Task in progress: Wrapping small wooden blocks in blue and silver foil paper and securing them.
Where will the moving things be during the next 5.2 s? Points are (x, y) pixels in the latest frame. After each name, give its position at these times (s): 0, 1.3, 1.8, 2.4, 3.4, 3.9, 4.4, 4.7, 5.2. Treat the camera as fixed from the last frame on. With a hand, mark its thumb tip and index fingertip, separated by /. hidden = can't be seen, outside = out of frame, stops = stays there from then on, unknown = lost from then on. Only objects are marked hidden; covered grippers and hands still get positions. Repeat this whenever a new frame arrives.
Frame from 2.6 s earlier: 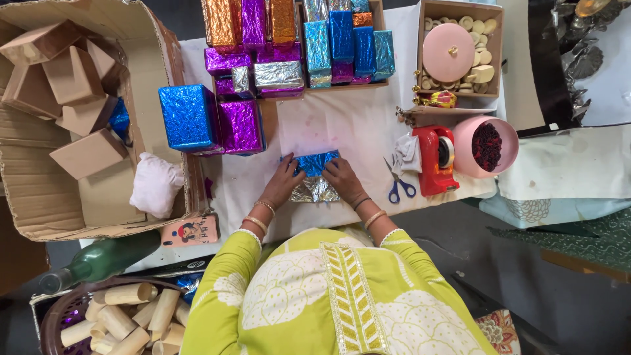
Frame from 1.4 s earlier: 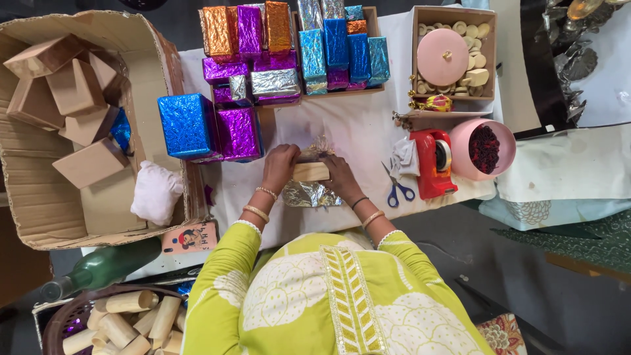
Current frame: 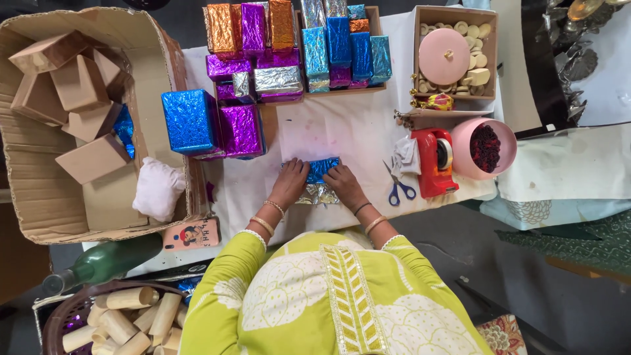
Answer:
left hand: (305, 182)/(306, 164) (299, 181)/(306, 159) (296, 182)/(301, 159) (295, 184)/(308, 175) (299, 186)/(310, 174) (303, 185)/(300, 181) (305, 181)/(296, 173) stops
right hand: (328, 183)/(326, 179) (326, 180)/(316, 158) (325, 180)/(315, 158) (332, 178)/(320, 163) (330, 166)/(331, 162) (329, 158)/(331, 156) (328, 158)/(332, 156) (329, 158)/(332, 157) (327, 167)/(319, 163)

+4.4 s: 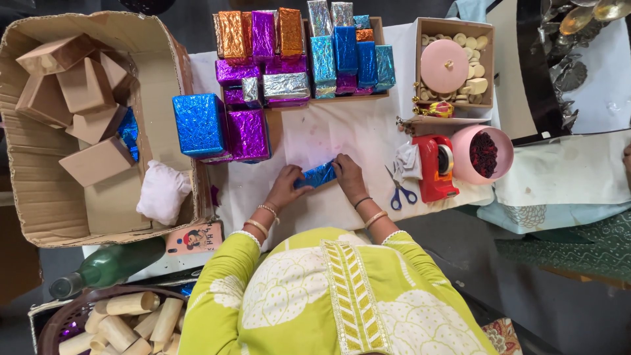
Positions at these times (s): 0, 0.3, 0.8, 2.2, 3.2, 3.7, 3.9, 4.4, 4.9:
left hand: (310, 185)/(301, 178) (305, 185)/(299, 181) (303, 183)/(299, 178) (316, 182)/(317, 176) (322, 181)/(322, 170) (323, 179)/(321, 173) (322, 176)/(320, 173) (321, 172)/(317, 170) (320, 174)/(312, 170)
right hand: (333, 163)/(336, 162) (333, 163)/(336, 162) (331, 172)/(324, 168) (329, 166)/(327, 164) (341, 167)/(336, 164) (338, 171)/(339, 168) (339, 170)/(342, 168) stops

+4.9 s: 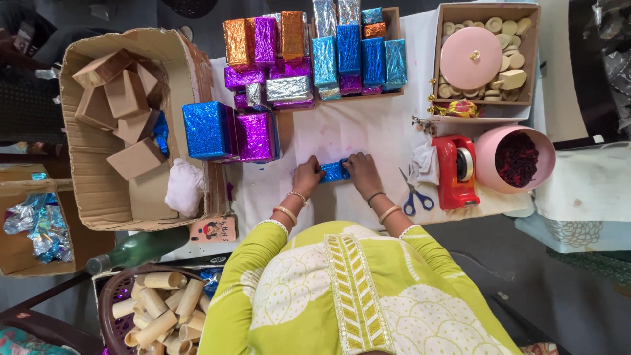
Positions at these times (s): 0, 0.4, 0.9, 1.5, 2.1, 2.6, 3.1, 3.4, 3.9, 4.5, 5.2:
blue and silver foil sheet: (332, 172) (333, 171) (324, 173) (318, 174) stops
left hand: (324, 172)/(317, 168) (324, 172)/(316, 169) (318, 174)/(314, 171) (308, 179)/(305, 169) (295, 170)/(292, 166) (303, 175)/(301, 173) (303, 180)/(307, 171) (307, 176)/(309, 172) (311, 174)/(308, 172) (307, 173)/(296, 170) (298, 178)/(298, 174)
right hand: (345, 164)/(349, 164) (353, 161)/(352, 155) (326, 176)/(326, 168) (326, 176)/(323, 170) (324, 174)/(321, 169) stops

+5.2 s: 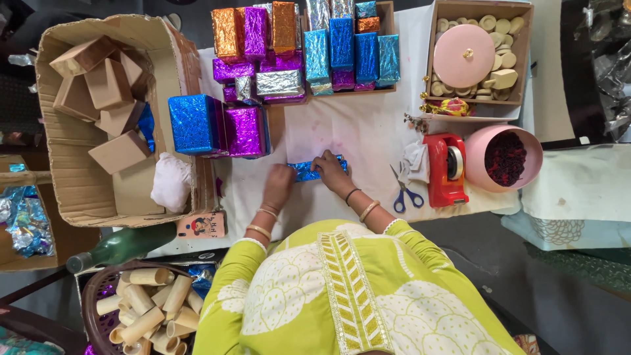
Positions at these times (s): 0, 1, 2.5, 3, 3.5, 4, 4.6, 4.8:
blue and silver foil sheet: (312, 171) (315, 168) (321, 167) stops
piece of clear tape: hidden hidden hidden (464, 182) (468, 184) (466, 193) stops
left hand: (293, 176)/(293, 172) (310, 186)/(318, 167) (317, 184)/(323, 170) stops
right hand: (318, 169)/(313, 169) (349, 169)/(354, 161) (475, 184)/(474, 184) (466, 184)/(470, 184) (473, 187)/(473, 184) (468, 194)/(475, 194) stops

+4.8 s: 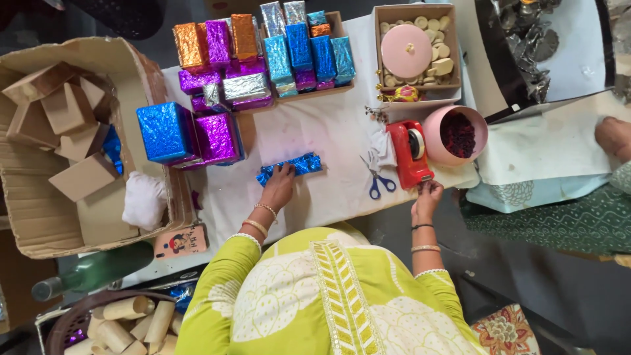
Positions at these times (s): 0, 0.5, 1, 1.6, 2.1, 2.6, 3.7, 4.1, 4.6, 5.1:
blue and silver foil sheet: (291, 168) (291, 169) (292, 168) (291, 170) (291, 169) (294, 170) (303, 153) (302, 155) (301, 153) (296, 153)
piece of clear tape: (426, 183) (429, 186) (366, 188) (305, 164) (303, 163) hidden hidden hidden hidden hidden
left hand: (287, 184)/(292, 169) (288, 184)/(293, 175) (290, 184)/(295, 175) (290, 187)/(296, 177) (291, 185)/(296, 176) (289, 188)/(297, 171) (301, 169)/(288, 144) (301, 156)/(296, 146) (301, 151)/(297, 146) (294, 150)/(291, 143)
right hand: (429, 180)/(431, 180) (434, 181)/(435, 183) (359, 187)/(362, 186) (303, 163)/(305, 161) (301, 166)/(308, 155) (310, 167)/(314, 157) (305, 161)/(305, 143) (303, 164)/(301, 144) (306, 150)/(308, 140) (303, 152)/(306, 139)

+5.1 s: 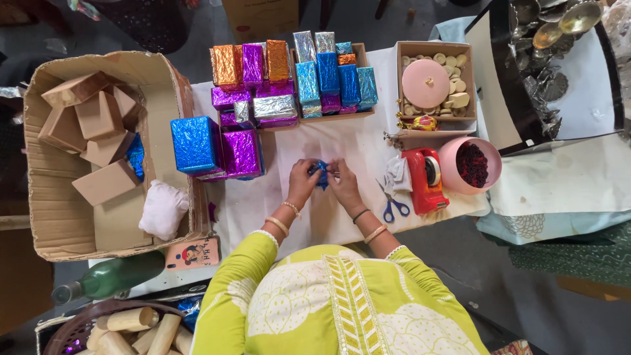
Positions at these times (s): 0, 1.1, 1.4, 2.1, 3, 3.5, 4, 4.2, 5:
left hand: (318, 171)/(316, 164) (316, 175)/(307, 170) (314, 173)/(311, 171) (316, 178)/(317, 171) (313, 189)/(320, 176) stops

